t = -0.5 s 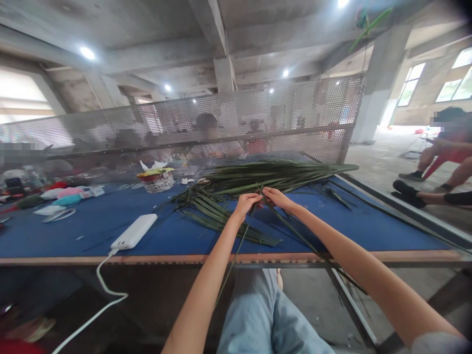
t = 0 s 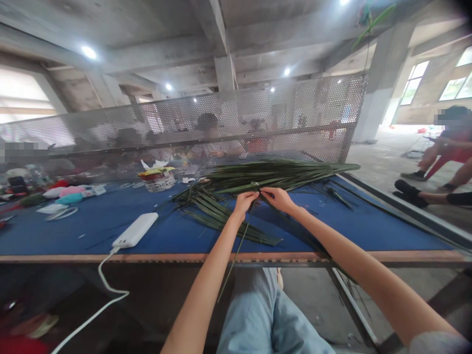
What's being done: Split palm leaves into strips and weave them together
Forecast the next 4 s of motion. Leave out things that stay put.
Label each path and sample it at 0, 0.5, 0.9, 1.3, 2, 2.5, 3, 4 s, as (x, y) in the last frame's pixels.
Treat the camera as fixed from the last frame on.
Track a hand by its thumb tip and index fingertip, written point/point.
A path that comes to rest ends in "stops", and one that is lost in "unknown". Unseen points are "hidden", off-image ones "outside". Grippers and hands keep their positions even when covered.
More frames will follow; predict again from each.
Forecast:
left hand: (261, 193)/(260, 195) (260, 193)/(258, 194) (258, 192)/(256, 192) (252, 188)/(250, 191) (259, 193)/(258, 192) (254, 189)/(253, 191) (260, 194)/(259, 195) (260, 192)/(257, 193)
right hand: (263, 193)/(258, 191) (263, 195)/(258, 195) (262, 196)/(258, 201) (259, 208)/(262, 212) (264, 198)/(255, 193) (262, 200)/(258, 204) (261, 196)/(261, 199) (260, 197)/(262, 202)

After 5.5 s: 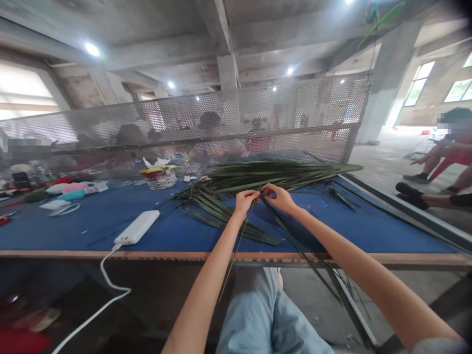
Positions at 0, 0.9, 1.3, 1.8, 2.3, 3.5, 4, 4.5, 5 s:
right hand: (265, 196)/(261, 192) (264, 190)/(261, 191) (265, 189)/(266, 194) (262, 190)/(261, 197) (261, 197)/(264, 203) (262, 196)/(266, 200) (263, 192)/(268, 199) (262, 194)/(262, 195) (263, 196)/(266, 197)

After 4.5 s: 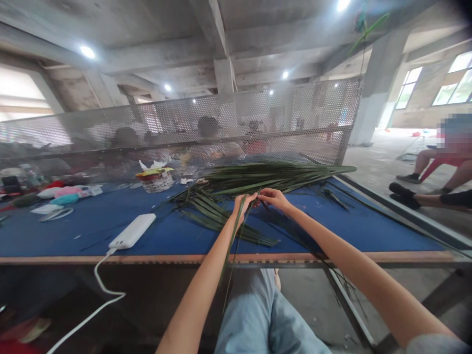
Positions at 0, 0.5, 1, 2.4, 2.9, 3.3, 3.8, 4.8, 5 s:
left hand: (259, 192)/(258, 199) (265, 198)/(261, 202) (258, 197)/(258, 201) (261, 196)/(262, 199) (262, 199)/(263, 201) (264, 199)/(263, 204) (262, 194)/(261, 200) (265, 200)/(264, 203) (262, 199)/(263, 201)
right hand: (258, 196)/(259, 197) (260, 198)/(262, 198) (259, 189)/(264, 201) (261, 197)/(259, 197) (261, 195)/(264, 197) (266, 186)/(272, 189) (259, 191)/(266, 202) (267, 185)/(270, 194) (272, 183)/(275, 190)

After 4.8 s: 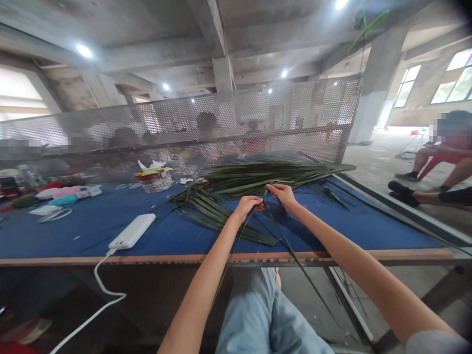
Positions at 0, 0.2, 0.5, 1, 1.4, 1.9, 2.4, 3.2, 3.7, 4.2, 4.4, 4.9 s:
left hand: (265, 199)/(264, 202) (263, 198)/(263, 200) (260, 195)/(261, 197) (259, 194)/(259, 195) (261, 196)/(262, 197) (260, 194)/(262, 197) (259, 194)/(260, 196) (258, 193)/(258, 199) (258, 192)/(258, 196) (259, 194)/(259, 196) (257, 192)/(256, 194) (257, 192)/(255, 191)
right hand: (267, 184)/(270, 193) (272, 182)/(275, 189) (275, 185)/(272, 183) (267, 183)/(267, 186) (261, 192)/(265, 191) (262, 191)/(265, 198) (257, 195)/(266, 206) (256, 199)/(258, 210) (256, 201)/(257, 211) (256, 203)/(258, 213) (258, 195)/(256, 213) (258, 198)/(264, 204)

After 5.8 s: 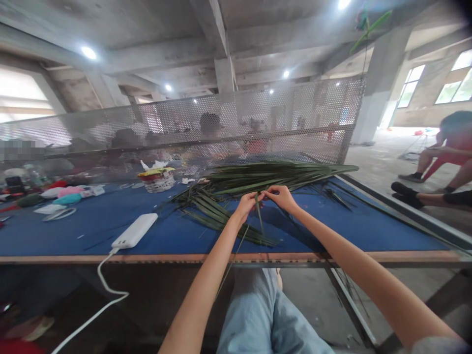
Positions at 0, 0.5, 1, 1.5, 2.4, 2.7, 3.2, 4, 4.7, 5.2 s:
left hand: (265, 195)/(265, 197) (256, 192)/(255, 196) (257, 194)/(255, 199) (258, 194)/(257, 198) (263, 194)/(262, 201) (262, 193)/(261, 202) (263, 195)/(260, 202) (263, 195)/(260, 202) (259, 192)/(258, 198) (260, 198)/(262, 201)

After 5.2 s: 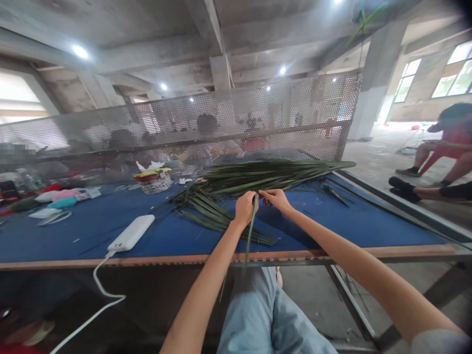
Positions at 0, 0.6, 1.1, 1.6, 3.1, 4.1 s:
right hand: (259, 189)/(260, 198) (260, 191)/(265, 199) (259, 192)/(263, 201) (270, 180)/(267, 183) (272, 183)/(273, 184) (258, 191)/(260, 196)

